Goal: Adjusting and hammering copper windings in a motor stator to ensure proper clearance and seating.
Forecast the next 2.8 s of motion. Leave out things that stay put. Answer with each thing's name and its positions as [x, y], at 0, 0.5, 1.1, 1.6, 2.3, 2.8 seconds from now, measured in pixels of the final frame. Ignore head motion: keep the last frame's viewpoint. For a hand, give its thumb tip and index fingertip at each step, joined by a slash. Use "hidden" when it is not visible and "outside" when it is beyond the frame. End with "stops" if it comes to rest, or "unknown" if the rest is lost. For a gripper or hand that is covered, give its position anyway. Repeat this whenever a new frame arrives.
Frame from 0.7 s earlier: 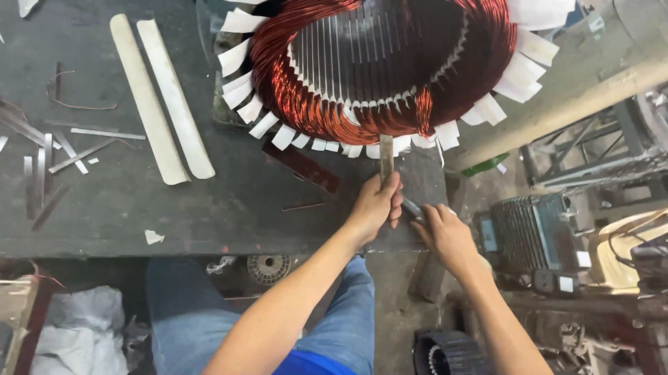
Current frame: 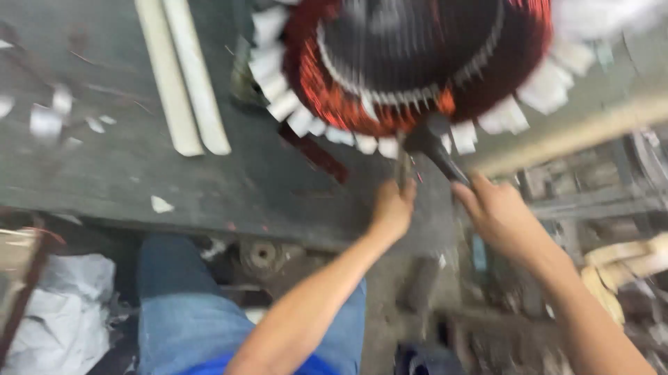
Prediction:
black-headed mallet: [451, 170] [438, 181] [445, 177] [442, 181] [444, 209] [449, 233]
flat wooden stick: [404, 174] [405, 181] [414, 176] [410, 175] [294, 199] [260, 174]
left hand: [413, 179]/[409, 201] [418, 183]/[410, 203] [426, 177]/[422, 193] [422, 180]/[417, 199] [273, 210]/[250, 207] [371, 170]/[381, 126]
right hand: [457, 190]/[471, 196] [441, 203]/[460, 209] [448, 197]/[467, 199] [440, 201]/[459, 201] [447, 208]/[451, 204] [436, 192]/[448, 188]

